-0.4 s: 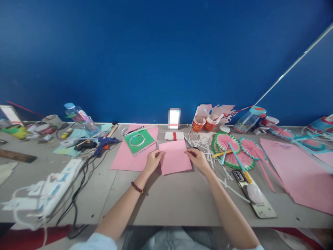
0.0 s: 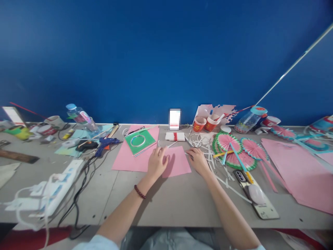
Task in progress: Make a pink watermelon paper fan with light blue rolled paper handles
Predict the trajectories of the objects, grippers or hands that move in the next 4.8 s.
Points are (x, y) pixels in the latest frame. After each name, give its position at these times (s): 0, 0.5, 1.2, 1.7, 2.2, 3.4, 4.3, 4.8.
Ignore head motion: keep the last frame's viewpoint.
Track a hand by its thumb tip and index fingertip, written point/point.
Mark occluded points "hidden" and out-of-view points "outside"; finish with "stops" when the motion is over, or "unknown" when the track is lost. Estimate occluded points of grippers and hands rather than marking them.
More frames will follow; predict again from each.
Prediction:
small pink paper square: (176, 162) (178, 167) (179, 169) (178, 164) stops
thin white backing strip: (171, 144) (171, 144) (171, 144) (166, 146) (195, 133) hidden hidden hidden
left hand: (166, 157)/(167, 148) (178, 171)/(179, 166) (177, 172)/(178, 163) (177, 173)/(178, 161) (177, 173)/(178, 160) (168, 160)/(172, 158) (147, 146)/(149, 144) (143, 132)/(144, 130)
right hand: (190, 155)/(185, 153) (193, 151)/(191, 152) (177, 153)/(172, 151) (169, 147)/(167, 149) (198, 135)/(197, 135) (197, 132)/(194, 134) (186, 142)/(183, 141) (186, 143)/(183, 141)

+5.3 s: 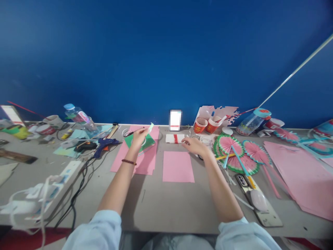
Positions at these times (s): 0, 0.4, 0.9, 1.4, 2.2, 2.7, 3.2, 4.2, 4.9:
light green paper strip: (158, 135) (170, 140) (168, 147) (168, 147) (169, 149) (169, 150) (170, 150) (171, 157) (179, 153)
black-handled scissors: (200, 156) (200, 156) (200, 156) (200, 156) (199, 150) (199, 145) (204, 146) (215, 136) (190, 154)
thin white backing strip: hidden (173, 137) (184, 129) (196, 135) hidden hidden hidden hidden hidden
right hand: (182, 144)/(181, 143) (172, 139)/(170, 141) (190, 132)/(188, 131) (201, 141)/(199, 142) (201, 149)/(203, 150) (202, 143)/(202, 139) (209, 144)/(212, 142) (219, 133)/(217, 129) (199, 148)/(199, 145)

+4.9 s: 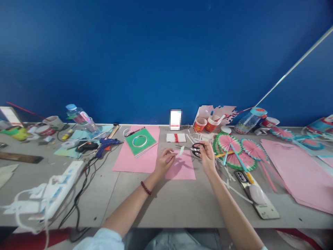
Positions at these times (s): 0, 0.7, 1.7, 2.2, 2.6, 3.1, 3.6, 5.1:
light green paper strip: (181, 151) (187, 169) (169, 155) (174, 148) (182, 152) (180, 162) (184, 176) (179, 172)
black-handled scissors: (195, 149) (194, 150) (176, 153) (177, 160) (180, 161) (180, 157) (186, 162) (183, 160)
left hand: (176, 157)/(178, 155) (176, 159)/(178, 160) (174, 154)/(176, 154) (176, 155)/(177, 157) (180, 160)/(182, 161) (177, 159)/(182, 160) (182, 162)/(186, 164) (180, 159)/(181, 158)
right hand: (200, 146)/(199, 144) (202, 146)/(201, 145) (184, 156)/(183, 153) (195, 152)/(195, 153) (182, 159)/(180, 157) (186, 155)/(185, 153) (184, 157)/(185, 154) (206, 147)/(204, 151)

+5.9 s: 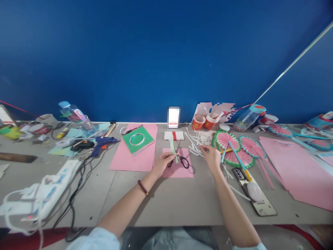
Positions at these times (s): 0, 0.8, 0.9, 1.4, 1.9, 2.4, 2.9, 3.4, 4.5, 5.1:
right hand: (202, 147)/(201, 147) (199, 145)/(199, 145) (200, 144)/(199, 144) (209, 142)/(208, 150) (206, 143)/(202, 142) (193, 147)/(190, 148) (180, 161)/(177, 160) (180, 155)/(175, 159) (178, 161)/(182, 149) (179, 161)/(182, 146)

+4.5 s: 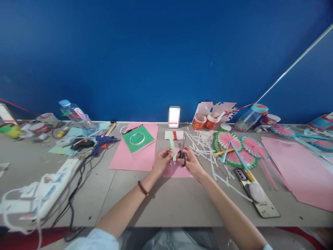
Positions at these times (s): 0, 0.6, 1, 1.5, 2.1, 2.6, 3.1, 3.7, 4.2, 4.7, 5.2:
light green paper strip: (172, 147) (177, 149) (174, 150) (164, 142) (163, 143) (166, 144) stops
black-handled scissors: (182, 154) (183, 154) (180, 156) (177, 157) stops
left hand: (174, 153)/(173, 151) (177, 156)/(177, 153) (174, 153)/(172, 155) (165, 147)/(163, 148) (165, 147)/(163, 149) (167, 151)/(167, 150) stops
right hand: (178, 160)/(182, 149) (179, 161)/(183, 146) (179, 159)/(181, 146) (176, 163)/(177, 155) stops

